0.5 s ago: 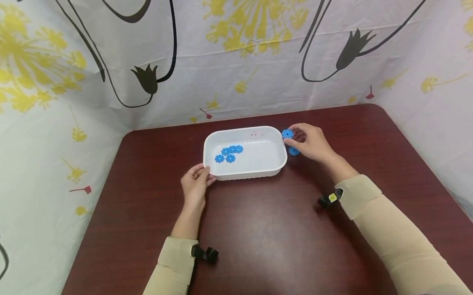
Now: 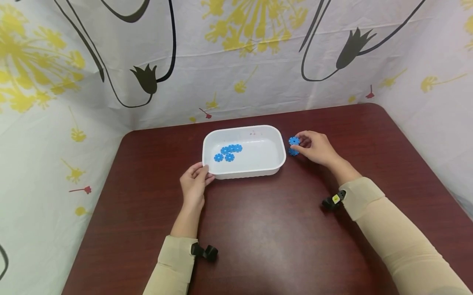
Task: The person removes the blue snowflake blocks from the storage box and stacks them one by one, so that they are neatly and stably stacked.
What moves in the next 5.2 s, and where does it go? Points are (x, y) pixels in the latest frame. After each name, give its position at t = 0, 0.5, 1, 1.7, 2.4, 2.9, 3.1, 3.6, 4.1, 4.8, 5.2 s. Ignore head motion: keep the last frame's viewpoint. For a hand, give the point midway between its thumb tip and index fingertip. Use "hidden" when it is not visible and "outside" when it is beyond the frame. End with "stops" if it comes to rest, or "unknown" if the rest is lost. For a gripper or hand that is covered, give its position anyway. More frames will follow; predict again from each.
right hand: (298, 143) (299, 149) (299, 151) (290, 131) (260, 134) (247, 134) (245, 136) (242, 149) (243, 155) stops

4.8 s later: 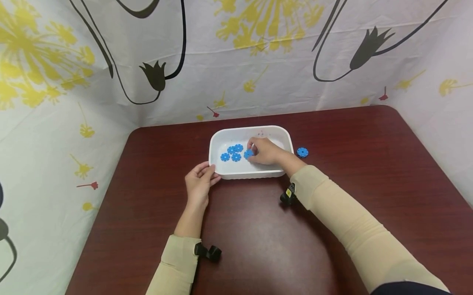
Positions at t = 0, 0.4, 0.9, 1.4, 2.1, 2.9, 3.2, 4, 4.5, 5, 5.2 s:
blue snowflake block: (248, 154) (249, 154) (251, 148) (259, 142) (277, 134) (297, 135) (302, 140) (304, 151) stops
right hand: (253, 156) (252, 156) (254, 150) (261, 145) (280, 137) (300, 136) (305, 141) (307, 152) (306, 152) (301, 137) (294, 132)

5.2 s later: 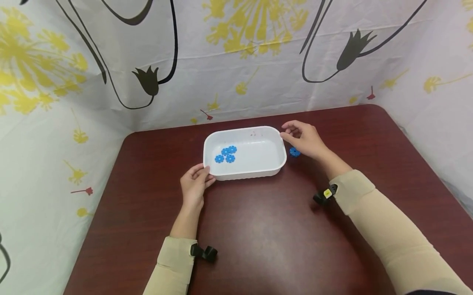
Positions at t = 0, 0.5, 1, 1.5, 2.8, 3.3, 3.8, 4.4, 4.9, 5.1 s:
blue snowflake block: (231, 158) (231, 158) (231, 158) (231, 158) (230, 158) (235, 160) (241, 157) (241, 156) (247, 152) (251, 149)
right hand: (286, 132) (266, 133) (250, 139) (240, 144) (237, 163) (238, 162) (243, 158) (243, 159) (249, 155) (254, 153)

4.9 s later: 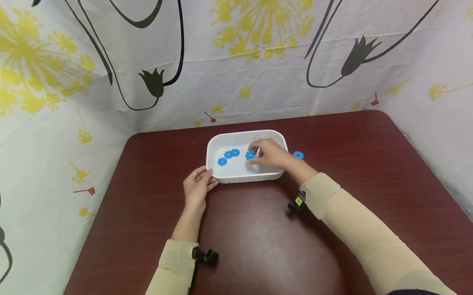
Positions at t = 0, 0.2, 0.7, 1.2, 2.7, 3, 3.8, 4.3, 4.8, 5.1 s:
blue snowflake block: (250, 155) (254, 153) (264, 144) (278, 140) (299, 152) stops
right hand: (252, 158) (257, 156) (266, 146) (279, 142) (302, 153) (302, 155) (294, 137) (273, 137) (254, 140) (245, 143)

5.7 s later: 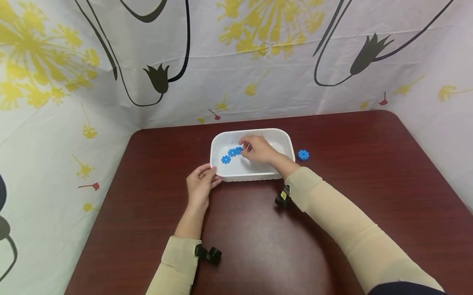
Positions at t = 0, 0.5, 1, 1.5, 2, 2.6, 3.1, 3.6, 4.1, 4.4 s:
blue snowflake block: (239, 151) (239, 151) (243, 157) (243, 162) (244, 158) (245, 154) (255, 150) (268, 144) (282, 139) (291, 138)
right hand: (245, 149) (244, 157) (247, 158) (248, 163) (247, 160) (248, 157) (258, 152) (272, 146) (286, 142) (294, 141)

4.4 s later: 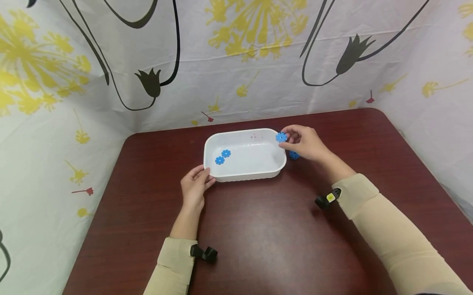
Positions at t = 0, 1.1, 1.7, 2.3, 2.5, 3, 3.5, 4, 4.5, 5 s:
blue snowflake block: (282, 137) (296, 149) (295, 152) stops
right hand: (285, 140) (299, 150) (299, 153) (290, 135) (281, 133) (264, 136) (251, 141) (240, 145) (233, 151) (232, 158)

